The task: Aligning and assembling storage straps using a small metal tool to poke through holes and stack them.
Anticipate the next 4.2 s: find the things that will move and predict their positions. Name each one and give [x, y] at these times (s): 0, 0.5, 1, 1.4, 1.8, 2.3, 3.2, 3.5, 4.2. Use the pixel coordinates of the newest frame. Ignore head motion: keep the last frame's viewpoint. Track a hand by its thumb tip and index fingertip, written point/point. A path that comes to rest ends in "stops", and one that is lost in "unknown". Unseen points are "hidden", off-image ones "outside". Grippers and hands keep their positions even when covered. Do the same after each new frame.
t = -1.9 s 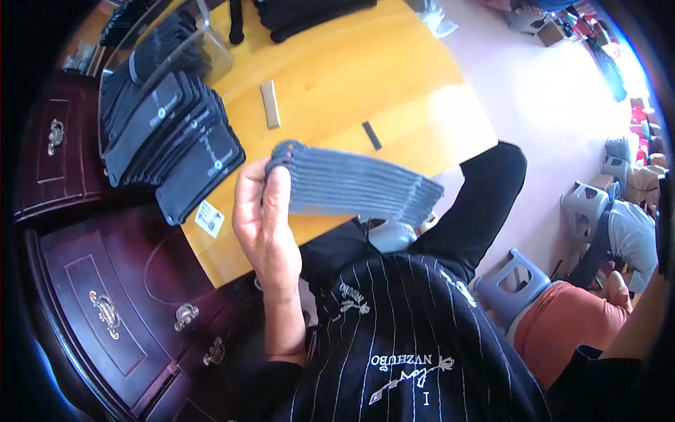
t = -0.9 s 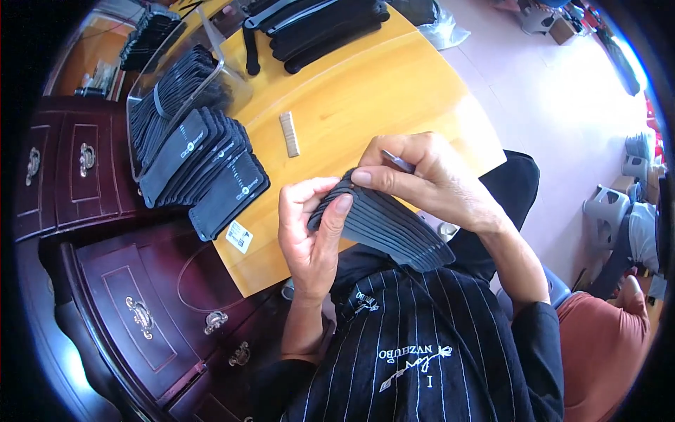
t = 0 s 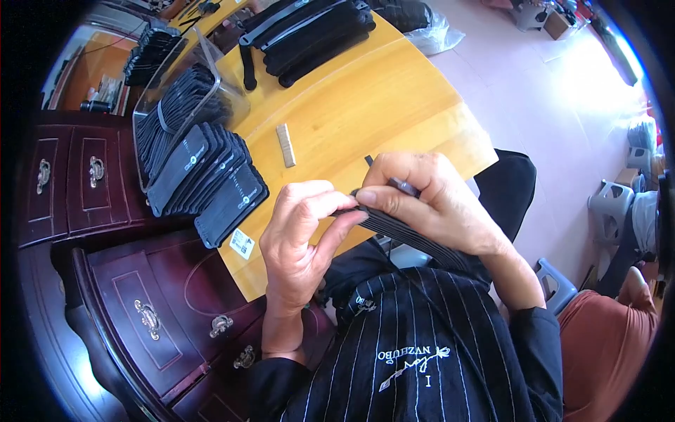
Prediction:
stack of dark gray straps: [403, 232] [384, 232] [380, 233] [404, 266] [371, 221] [381, 241] [387, 237] [379, 245] [380, 241]
small metal poking tool: [403, 187] [395, 199] [386, 198] [391, 219] [379, 179] [398, 191] [407, 185] [425, 195] [428, 204]
left hand: [357, 214]/[347, 200] [342, 224]/[331, 207] [338, 222]/[331, 208] [350, 240]/[342, 230] [343, 229]/[338, 218] [349, 224]/[337, 213] [368, 253]/[371, 242] [341, 220]/[327, 211] [361, 220]/[361, 210]
right hand: [365, 198]/[372, 198] [360, 204]/[370, 206] [350, 207]/[357, 205] [362, 228]/[370, 224] [354, 193]/[364, 196] [360, 209]/[368, 212] [367, 198]/[383, 215] [382, 212]/[384, 223] [389, 213]/[396, 208]

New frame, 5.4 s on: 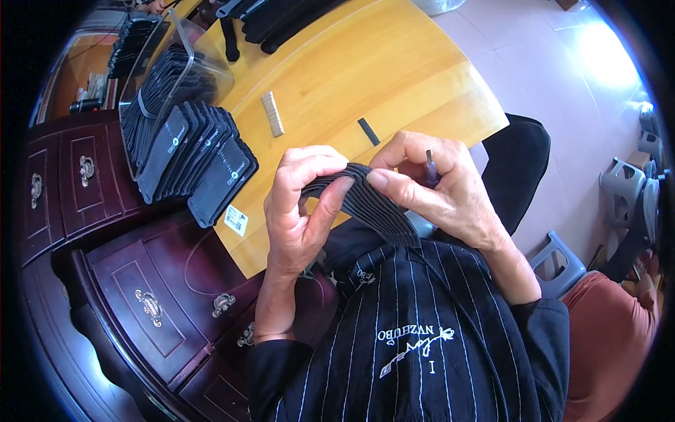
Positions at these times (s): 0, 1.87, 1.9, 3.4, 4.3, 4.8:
stack of dark gray straps: [369, 205] [385, 202] [385, 203] [395, 203] [384, 218] [377, 217]
small metal poking tool: [431, 169] [405, 155] [403, 156] [439, 163] [437, 196] [436, 196]
left hand: [350, 183]/[338, 160] [347, 189]/[352, 179] [346, 189]/[352, 179] [351, 184]/[341, 168] [361, 185]/[355, 167] [350, 188]/[340, 168]
right hand: [377, 185]/[385, 178] [365, 175]/[374, 174] [365, 176]/[375, 174] [392, 169]/[391, 176] [390, 195]/[392, 191] [386, 196]/[386, 192]

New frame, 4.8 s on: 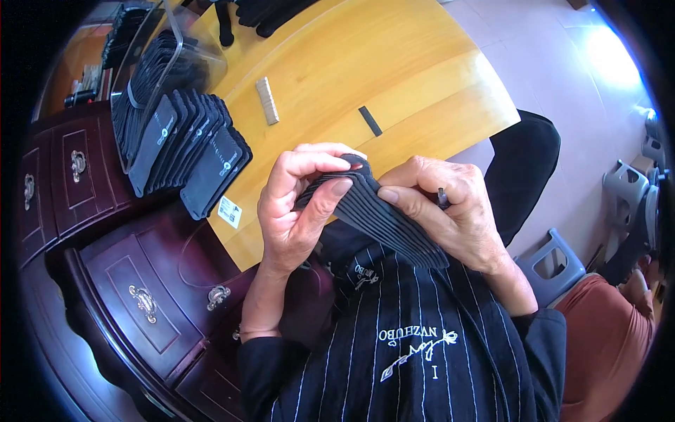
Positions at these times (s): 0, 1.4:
stack of dark gray straps: [378, 218] [360, 226]
small metal poking tool: [443, 197] [405, 196]
left hand: [348, 185]/[338, 163] [315, 181]/[286, 151]
right hand: [388, 195]/[388, 190] [356, 201]/[364, 193]

